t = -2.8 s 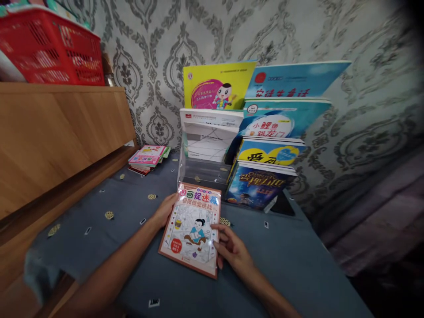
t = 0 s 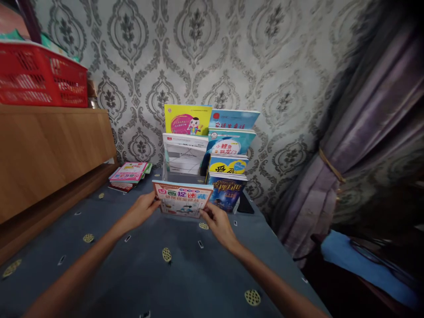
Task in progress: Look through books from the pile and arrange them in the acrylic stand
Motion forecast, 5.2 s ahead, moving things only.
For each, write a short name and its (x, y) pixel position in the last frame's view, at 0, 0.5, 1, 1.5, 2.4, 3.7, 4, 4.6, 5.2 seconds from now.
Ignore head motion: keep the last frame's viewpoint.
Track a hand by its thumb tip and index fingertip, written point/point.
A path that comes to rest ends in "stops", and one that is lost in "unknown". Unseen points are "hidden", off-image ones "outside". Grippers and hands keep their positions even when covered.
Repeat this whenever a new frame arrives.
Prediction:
brown-bordered picture puzzle book: (182, 200) (184, 182) (185, 151) (188, 146) (184, 152) (187, 152) (187, 151) (187, 152) (186, 156)
left hand: (164, 203)/(165, 199) (161, 184)/(165, 173) (167, 153)/(167, 150) (170, 149)/(171, 146) (165, 153)/(165, 154) (175, 139)/(181, 127) (173, 135)/(180, 125) (174, 137)/(180, 127) (169, 142)/(178, 134)
right hand: (201, 210)/(201, 215) (207, 183)/(202, 170) (205, 161)/(203, 154) (203, 157)/(202, 151) (203, 161)/(204, 147) (198, 161)/(202, 150) (198, 161)/(199, 152) (197, 162)/(198, 152) (208, 158)/(206, 144)

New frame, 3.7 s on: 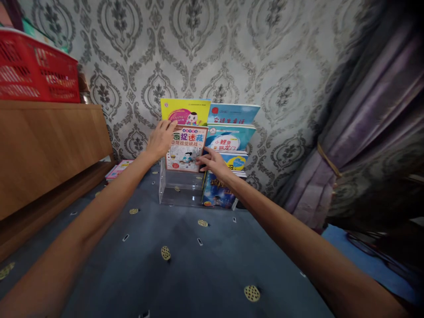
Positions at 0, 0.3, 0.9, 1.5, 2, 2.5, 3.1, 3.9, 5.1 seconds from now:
left hand: (172, 135)/(178, 122) (170, 131)/(177, 121) (171, 133)/(177, 123) (166, 139)/(175, 130) (168, 143)/(175, 136) (169, 133)/(169, 130) (164, 133)/(160, 130) (162, 142)/(158, 137) (163, 142)/(161, 138)
right hand: (197, 158)/(200, 146) (196, 158)/(198, 148) (195, 159)/(196, 149) (206, 155)/(205, 140) (206, 158)/(204, 151) (201, 149)/(202, 143) (199, 153)/(199, 144) unknown

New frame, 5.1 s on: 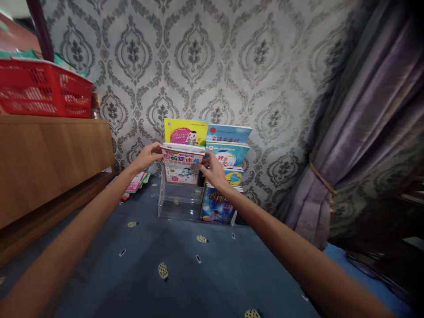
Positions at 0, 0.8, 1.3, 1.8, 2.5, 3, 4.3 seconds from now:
left hand: (165, 156)/(164, 152) (164, 156)/(164, 153) (162, 156)/(163, 152) (154, 161)/(157, 157) (163, 154)/(165, 145) (156, 156)/(158, 149) (133, 181)/(129, 182)
right hand: (198, 165)/(199, 155) (198, 162)/(198, 160) (198, 162)/(199, 161) (197, 164)/(197, 160) (197, 163)/(196, 160) (196, 162)/(196, 159) (178, 237)/(172, 234)

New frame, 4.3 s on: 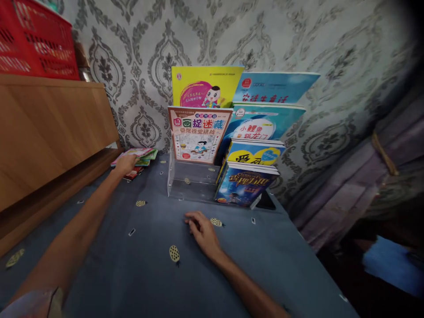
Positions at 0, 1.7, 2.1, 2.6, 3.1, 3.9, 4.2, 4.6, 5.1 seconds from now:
pink picture puzzle book: (133, 155) (132, 160) (129, 175) (152, 228) (172, 233) (180, 238) stops
left hand: (139, 159)/(135, 160) (134, 171)/(140, 166) (137, 194)/(144, 189) (155, 208)/(153, 205) (152, 221)/(148, 218) (163, 220)/(173, 210) (163, 215)/(167, 207) (161, 215)/(167, 206) (163, 216)/(164, 214)
right hand: (190, 221)/(183, 218) (190, 222)/(183, 223) (189, 222)/(183, 224) (190, 223)/(182, 223) (197, 219)/(189, 214) (187, 233)/(183, 219) (187, 232)/(186, 217) (202, 243)/(202, 226) (214, 272)/(206, 247)

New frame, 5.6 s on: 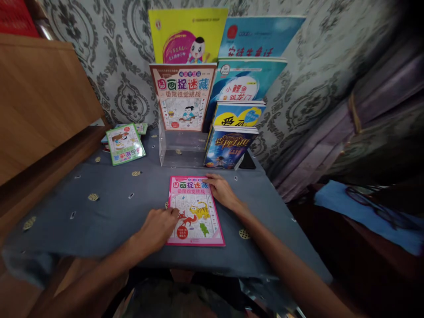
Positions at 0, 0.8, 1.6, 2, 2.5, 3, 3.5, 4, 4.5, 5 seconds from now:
pink picture puzzle book: (193, 209) (193, 210) (193, 210) (193, 210) (193, 211) (193, 208) (193, 207) (181, 205) (170, 201) (169, 198)
left hand: (171, 220)/(174, 221) (176, 197)/(178, 193) (187, 193)/(188, 194) (195, 190)/(199, 192) (196, 188)/(204, 191) (203, 219)/(213, 226) (205, 242)/(220, 246) (216, 244)/(211, 239) (193, 210)/(190, 205) (191, 206)/(189, 207)
right hand: (211, 185)/(200, 182) (205, 187)/(200, 180) (206, 186)/(202, 179) (215, 181)/(207, 170) (213, 182)/(206, 170) (211, 183)/(205, 172) (209, 184)/(203, 174) (210, 183)/(204, 176) (207, 186)/(199, 185) (207, 185)/(202, 190)

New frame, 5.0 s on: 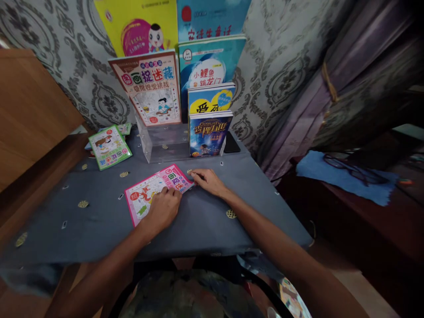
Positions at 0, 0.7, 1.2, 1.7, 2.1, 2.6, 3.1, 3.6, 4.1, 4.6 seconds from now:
left hand: (178, 196)/(177, 198) (178, 197)/(176, 198) (173, 211)/(174, 196) (152, 227)/(150, 209) (167, 234)/(167, 215) (169, 226)/(168, 218) (165, 217)/(166, 222) (170, 226)/(170, 219) (165, 217)/(168, 222) (168, 224)/(170, 223)
right hand: (191, 174)/(188, 180) (192, 173)/(188, 177) (187, 184)/(193, 192) (184, 184)/(182, 184) (183, 181)/(179, 176) (184, 181)/(180, 176) (177, 187)/(173, 187) (174, 192)/(168, 191) (174, 192)/(169, 192) (169, 208)/(165, 195)

